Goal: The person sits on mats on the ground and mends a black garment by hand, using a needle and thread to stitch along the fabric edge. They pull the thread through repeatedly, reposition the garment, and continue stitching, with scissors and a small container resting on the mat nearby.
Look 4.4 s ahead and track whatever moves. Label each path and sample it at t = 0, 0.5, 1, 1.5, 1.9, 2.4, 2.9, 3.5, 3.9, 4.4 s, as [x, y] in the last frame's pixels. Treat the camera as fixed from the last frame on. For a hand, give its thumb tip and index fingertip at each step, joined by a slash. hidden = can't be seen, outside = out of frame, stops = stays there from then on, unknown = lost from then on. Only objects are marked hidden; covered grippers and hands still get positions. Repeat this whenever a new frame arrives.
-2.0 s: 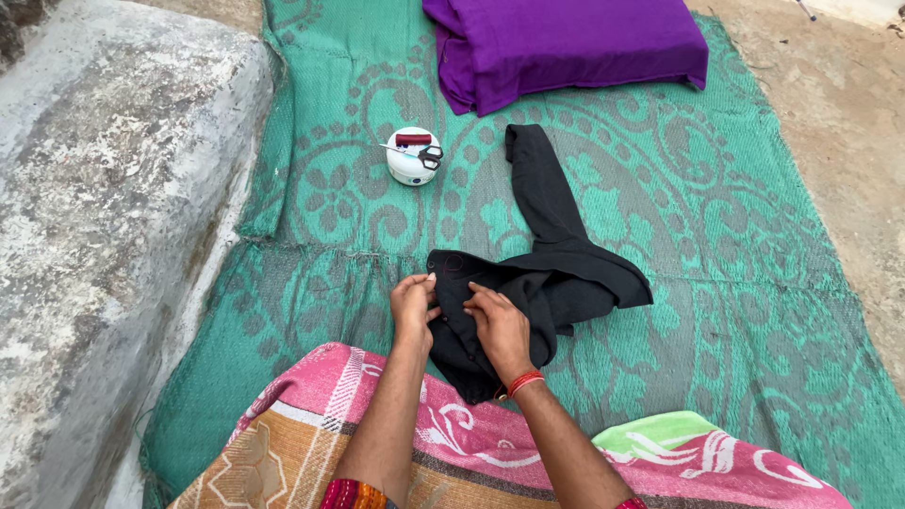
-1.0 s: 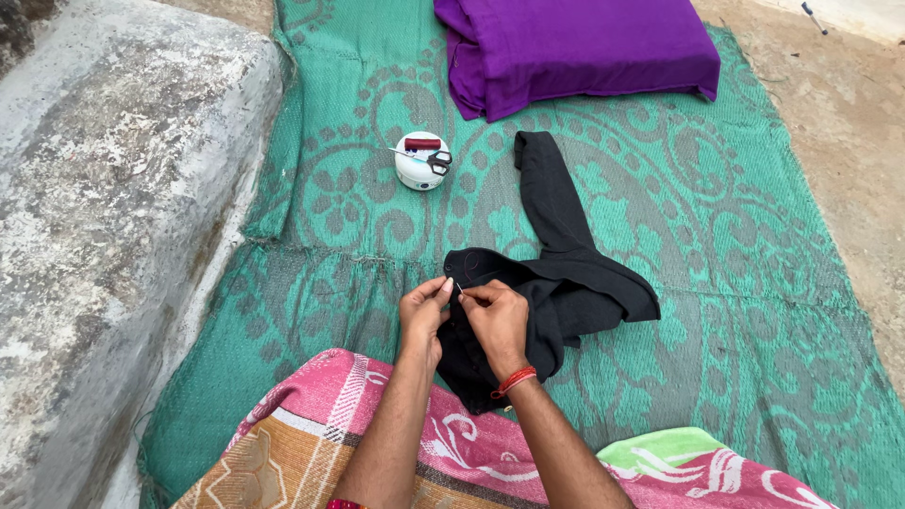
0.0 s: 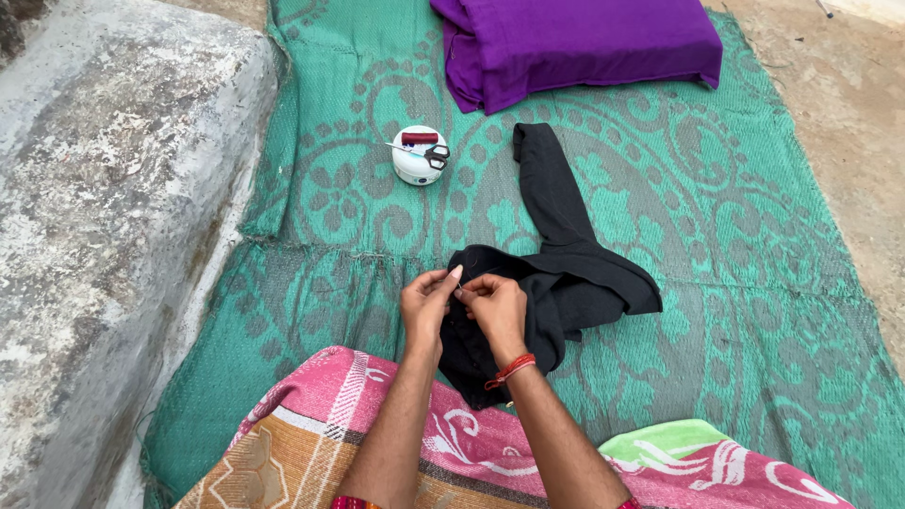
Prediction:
sewing needle with thread: [458, 288] [459, 287] [462, 283] [463, 283] [462, 280] [464, 278] [465, 273] [473, 265] [468, 267] hidden
right hand: [458, 290]/[463, 291] [462, 287]/[466, 286] [465, 284]/[468, 281] [467, 286]/[469, 280] [468, 278]/[470, 273] [471, 284]/[468, 270] [469, 277]/[472, 251] [481, 260]/[482, 261] [469, 261]/[466, 267] [484, 237]/[477, 252]

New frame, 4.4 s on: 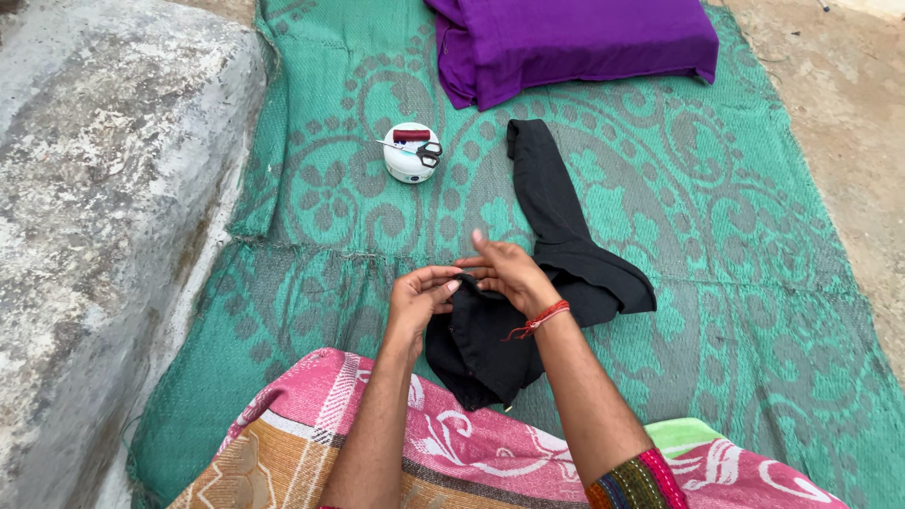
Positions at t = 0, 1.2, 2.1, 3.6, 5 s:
black garment: [537, 283] [535, 284] [534, 282] [533, 291] [555, 294]
sewing needle with thread: hidden [466, 274] [462, 265] [514, 183] hidden
left hand: [456, 283]/[459, 271] [460, 287]/[462, 275] [461, 287]/[461, 274] [464, 315]/[465, 291] [411, 292]/[419, 293]
right hand: [478, 237]/[471, 252] [465, 269]/[462, 276] [468, 254]/[464, 263] [522, 182]/[516, 182] [489, 350]/[479, 334]

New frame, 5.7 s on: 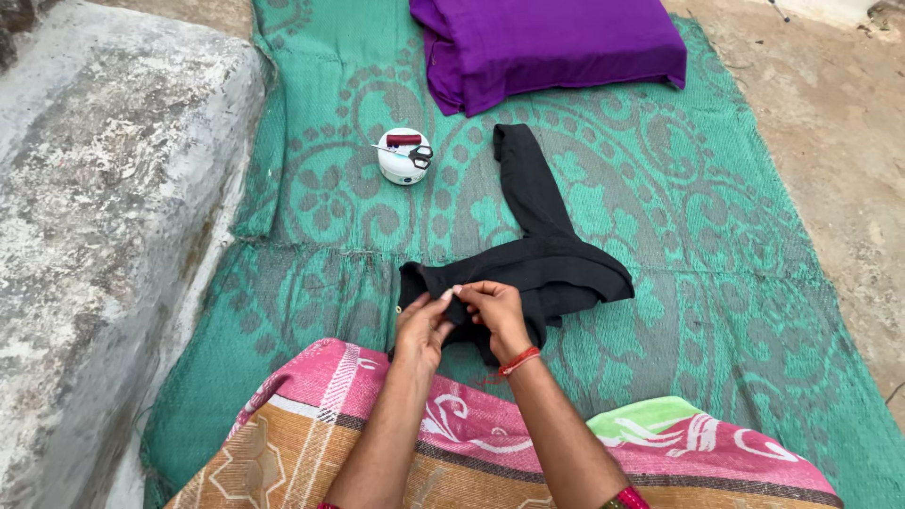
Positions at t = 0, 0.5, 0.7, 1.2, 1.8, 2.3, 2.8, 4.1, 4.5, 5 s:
sewing needle with thread: [455, 290] [521, 242] [558, 218] [466, 304] [455, 304] [456, 301] [456, 303] [467, 296] [488, 267] [500, 271]
right hand: [458, 286]/[459, 290] [527, 248]/[520, 250] [561, 229]/[554, 228] [469, 303]/[470, 297] [465, 310]/[463, 302] [462, 309]/[463, 305] [461, 305]/[459, 296] [469, 287]/[466, 289] [494, 267]/[495, 255] [509, 271]/[505, 266]

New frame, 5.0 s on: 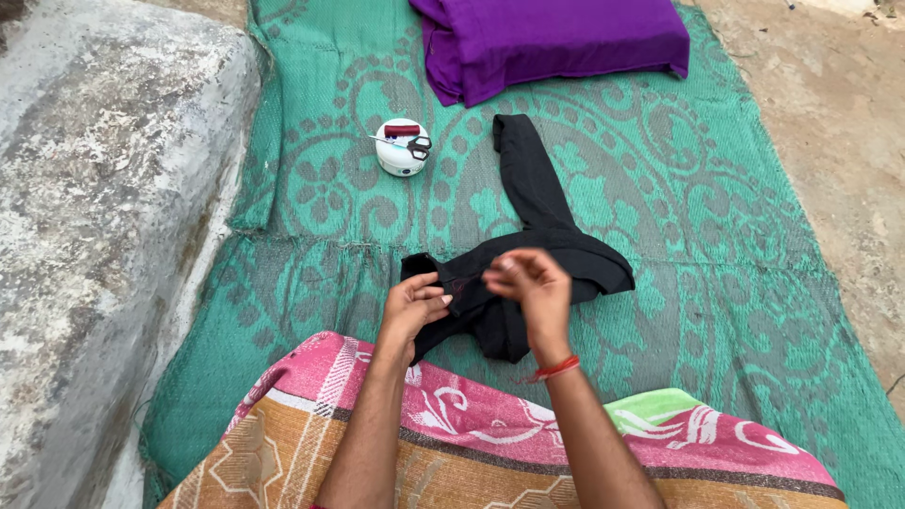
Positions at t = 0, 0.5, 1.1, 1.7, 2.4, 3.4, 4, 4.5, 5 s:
black garment: [519, 266] [520, 265] [520, 265] [518, 268] [518, 275] [516, 275] [515, 274] [515, 272] [503, 277]
sewing needle with thread: [498, 260] [466, 288] [464, 284] [475, 266] [505, 271] [536, 242] [548, 233] [539, 234] [537, 232]
left hand: [447, 298]/[437, 275] [451, 300]/[442, 276] [450, 301]/[442, 277] [451, 305]/[443, 280] [453, 305]/[443, 280] [451, 310]/[440, 279] [449, 309]/[439, 279] [450, 309]/[435, 261] [454, 311]/[452, 288]
right hand: [507, 261]/[503, 256] [474, 291]/[475, 286] [469, 290]/[470, 283] [479, 273]/[478, 262] [512, 277]/[510, 266] [543, 248]/[540, 240] [557, 236]/[554, 230] [544, 236]/[540, 233] [536, 242]/[526, 236]

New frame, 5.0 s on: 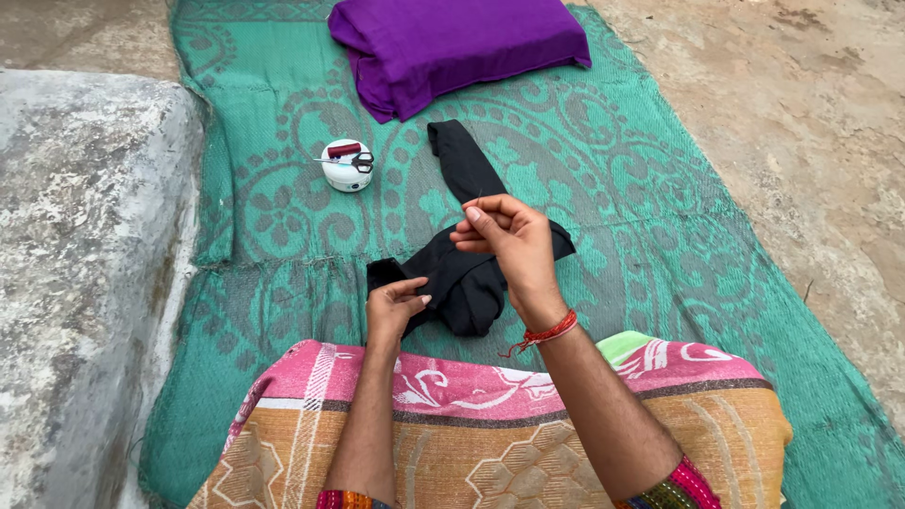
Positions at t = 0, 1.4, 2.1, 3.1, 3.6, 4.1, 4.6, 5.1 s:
black garment: [467, 260] [474, 254] [477, 251] [480, 251] [482, 254] stops
sewing needle with thread: [474, 201] [436, 289] [433, 290] [432, 293] [429, 295] [427, 292] [427, 296] [459, 267]
left hand: [428, 300]/[423, 280] [422, 290]/[418, 269] [424, 290]/[419, 268] [424, 290]/[423, 275] [419, 289]/[420, 276] [418, 299]/[403, 272] stops
right hand: [474, 209]/[466, 207] [450, 295]/[443, 285] [441, 293]/[441, 289] [438, 295]/[437, 289] [438, 305]/[431, 290] [435, 301]/[433, 288] [433, 295]/[433, 289] [464, 269]/[458, 270]

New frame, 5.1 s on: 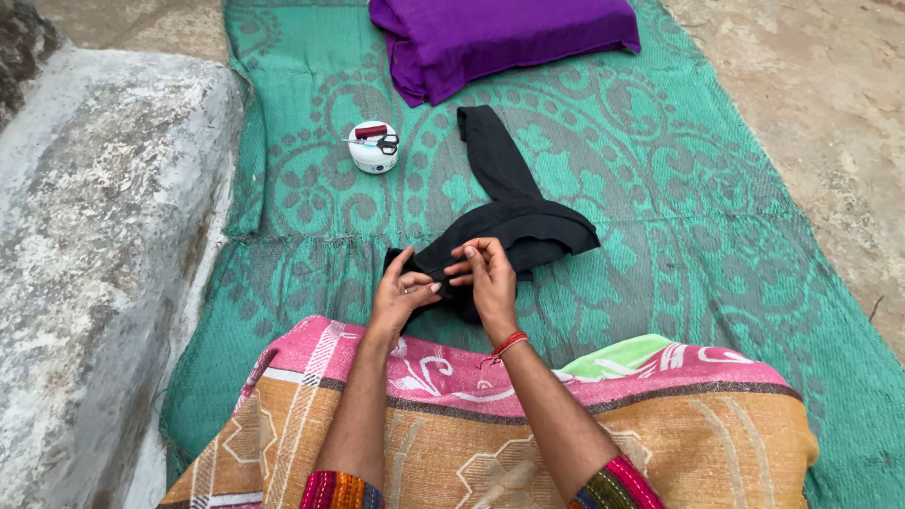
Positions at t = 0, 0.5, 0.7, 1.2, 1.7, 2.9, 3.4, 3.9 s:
sewing needle with thread: [465, 247] [465, 271] [473, 270] [481, 254] [443, 275] [438, 276] [436, 271] [436, 258]
left hand: [433, 287]/[409, 249] [427, 281]/[410, 248] [425, 281]/[411, 244] [426, 282]/[424, 256] [430, 283]/[427, 258] [432, 284]/[429, 260] [430, 284]/[430, 260] [425, 274]/[423, 258]
right hand: [469, 249]/[464, 250] [473, 275]/[470, 269] [479, 275]/[477, 268] [488, 261]/[485, 253] [446, 281]/[448, 276] [444, 282]/[444, 280] [441, 270]/[440, 266] [441, 257]/[445, 250]

